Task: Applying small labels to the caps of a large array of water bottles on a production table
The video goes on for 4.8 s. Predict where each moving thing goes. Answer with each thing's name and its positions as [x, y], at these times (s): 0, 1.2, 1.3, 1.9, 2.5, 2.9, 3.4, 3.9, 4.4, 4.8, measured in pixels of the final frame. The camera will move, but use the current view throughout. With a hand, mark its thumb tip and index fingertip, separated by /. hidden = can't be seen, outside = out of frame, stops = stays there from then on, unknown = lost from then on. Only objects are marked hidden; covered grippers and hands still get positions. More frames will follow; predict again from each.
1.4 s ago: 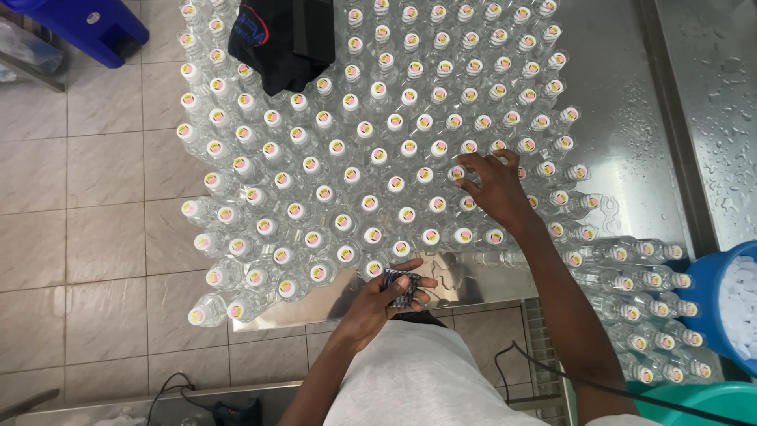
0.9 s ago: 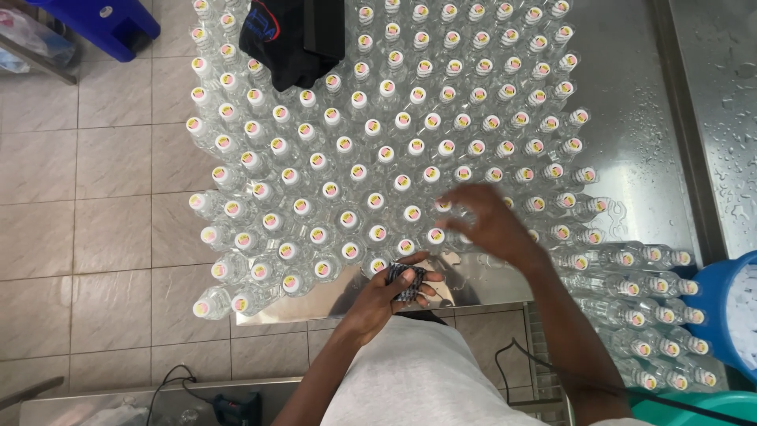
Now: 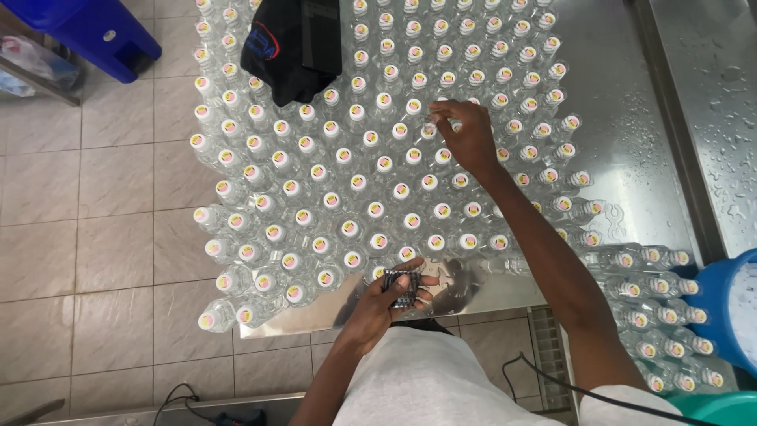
bundle of small shiny labels: [401, 289] [385, 289] [386, 289] [394, 274] [259, 179] [241, 32] hidden hidden [211, 73] [211, 212]
black cloth with red and blue logo: [287, 53] [287, 53] [287, 53] [287, 53] [287, 53] [295, 35] hidden hidden [288, 64] [284, 61]
black smartphone: [321, 34] [321, 34] [321, 34] [321, 34] [321, 34] [322, 20] outside [312, 15] [280, 34] [269, 45]
left hand: [405, 276]/[420, 260] [388, 278]/[401, 261] [390, 277]/[403, 260] [399, 260]/[413, 244] [252, 163]/[276, 160] [246, 13]/[262, 30] unknown
right hand: [434, 118]/[427, 106] [425, 113]/[423, 109] [430, 111]/[424, 107] [436, 141]/[419, 130] [358, 70]/[368, 33] [294, 53]/[345, 7] outside unknown

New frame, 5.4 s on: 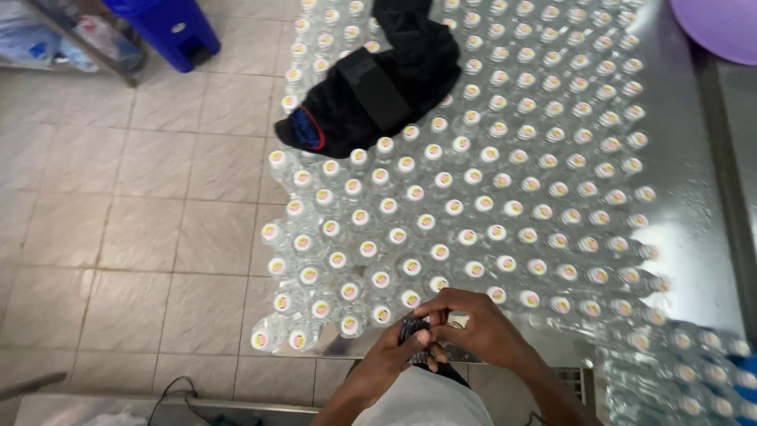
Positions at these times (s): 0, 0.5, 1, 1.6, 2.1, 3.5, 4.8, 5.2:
bundle of small shiny labels: [415, 335] [426, 350] [409, 364] [427, 364] [443, 340] [396, 356] [437, 339] [450, 342]
left hand: [428, 328]/[444, 325] [434, 336]/[446, 314] [415, 348]/[423, 323] [438, 351]/[444, 322] [446, 325]/[460, 329] [398, 342]/[405, 315] [444, 329]/[443, 297] [454, 331]/[470, 333]
right hand: [428, 326]/[416, 311] [484, 225]/[471, 219] [490, 144]/[486, 142] [488, 166]/[479, 142] [456, 341]/[441, 315] [463, 143]/[458, 133] [454, 241]/[442, 225] [458, 336]/[443, 326]

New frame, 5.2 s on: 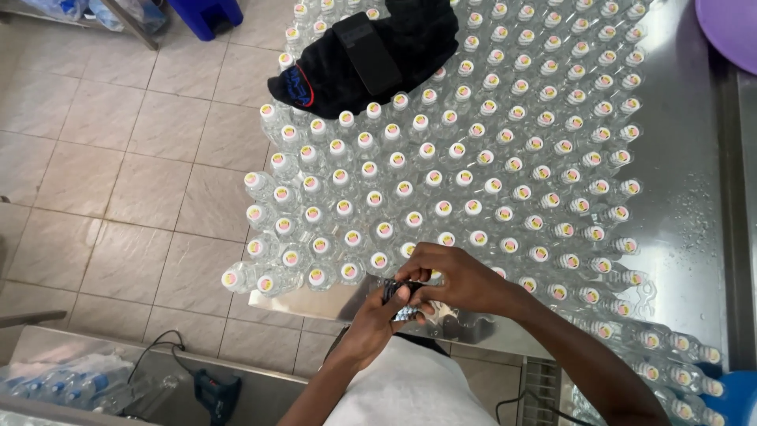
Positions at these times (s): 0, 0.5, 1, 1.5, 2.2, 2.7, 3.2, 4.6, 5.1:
bundle of small shiny labels: [403, 298] [379, 302] [341, 314] [327, 308] [326, 307] [331, 311] [369, 296] [348, 318] [360, 316]
left hand: [407, 287]/[425, 293] [383, 289]/[400, 268] [339, 301]/[357, 278] [326, 294]/[346, 271] [325, 293]/[345, 271] [329, 295]/[349, 272] [372, 285]/[391, 277] [352, 307]/[366, 284] [364, 300]/[379, 279]
right hand: [413, 294]/[399, 282] [404, 237]/[399, 229] [419, 109]/[414, 102] [421, 133]/[425, 128] [418, 132]/[418, 111] [418, 130]/[418, 129] [380, 300]/[366, 278] [454, 134]/[447, 128] [459, 159]/[463, 151]

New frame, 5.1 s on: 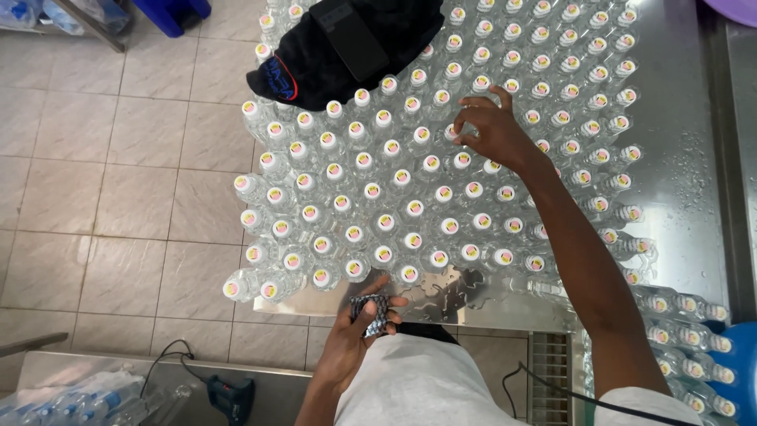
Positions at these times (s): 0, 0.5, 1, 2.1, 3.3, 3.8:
bundle of small shiny labels: [370, 315] [380, 306] [388, 303] [343, 327] [387, 304] [396, 313]
left hand: [373, 300]/[385, 275] [385, 296]/[396, 271] [396, 290]/[413, 286] [341, 312]/[353, 288] [398, 293]/[416, 290] [404, 300]/[420, 277]
right hand: [455, 143]/[459, 133] [458, 148]/[441, 121] [396, 295]/[383, 286] [414, 125]/[411, 119] [399, 296]/[392, 287] [467, 216]/[466, 212]

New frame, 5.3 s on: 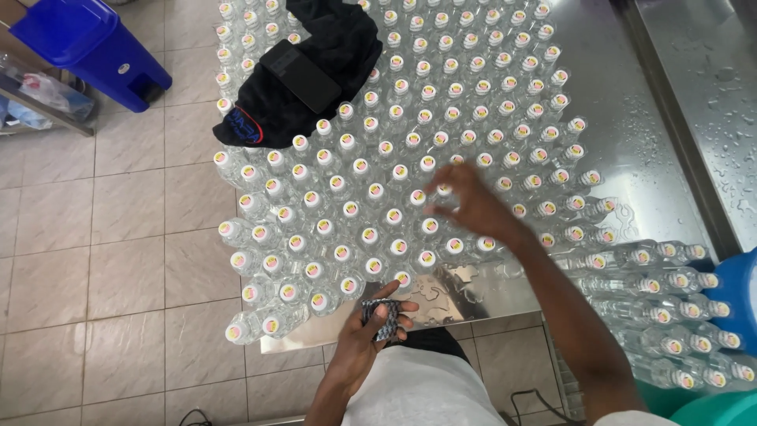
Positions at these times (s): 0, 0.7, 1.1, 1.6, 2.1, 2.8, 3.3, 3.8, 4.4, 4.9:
bundle of small shiny labels: [380, 318] [377, 320] [359, 324] [349, 326] [360, 323] [378, 316] [366, 321] [354, 326] [360, 317] [367, 315]
left hand: [385, 304]/[396, 281] [383, 305]/[397, 284] [363, 311]/[375, 288] [353, 312]/[365, 288] [363, 309]/[376, 286] [388, 300]/[402, 305] [370, 305]/[381, 282] [357, 312]/[368, 289] [362, 306]/[374, 282] [372, 299]/[384, 277]
right hand: [428, 212]/[425, 194] [393, 283]/[385, 271] [425, 147]/[419, 137] [427, 165]/[432, 163] [431, 172]/[433, 159] [386, 304]/[378, 296] [384, 230]/[378, 222] [399, 162]/[394, 156] [405, 179]/[404, 172] [395, 223]/[389, 203]

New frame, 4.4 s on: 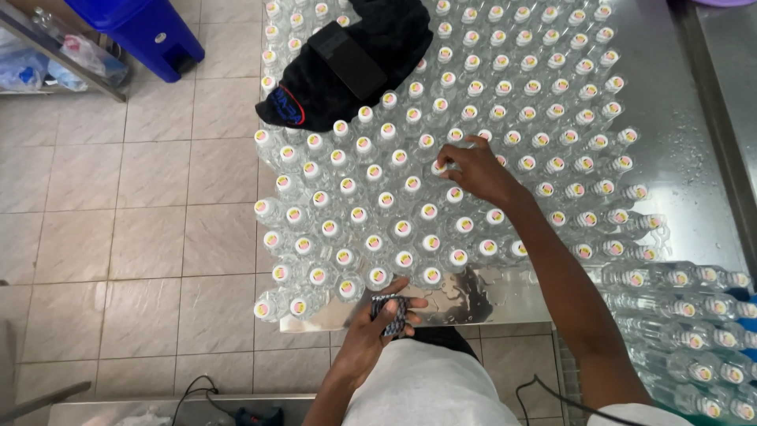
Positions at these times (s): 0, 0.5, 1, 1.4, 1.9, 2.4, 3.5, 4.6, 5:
bundle of small shiny labels: [389, 314] [397, 312] [420, 311] [408, 312] [392, 314] [394, 316] [418, 314] [390, 315] [407, 314]
left hand: [395, 303]/[405, 280] [405, 297]/[415, 275] [433, 300]/[450, 297] [417, 299]/[427, 278] [399, 300]/[407, 281] [401, 301]/[409, 282] [429, 305]/[441, 311] [398, 300]/[406, 280] [416, 299]/[423, 279]
right hand: [442, 179]/[442, 172] [431, 222]/[427, 201] [435, 298]/[430, 284] [489, 187]/[486, 172] [481, 195]/[485, 187] [481, 200]/[486, 179] [429, 302]/[420, 287] [457, 205]/[460, 204] [454, 219]/[456, 210]

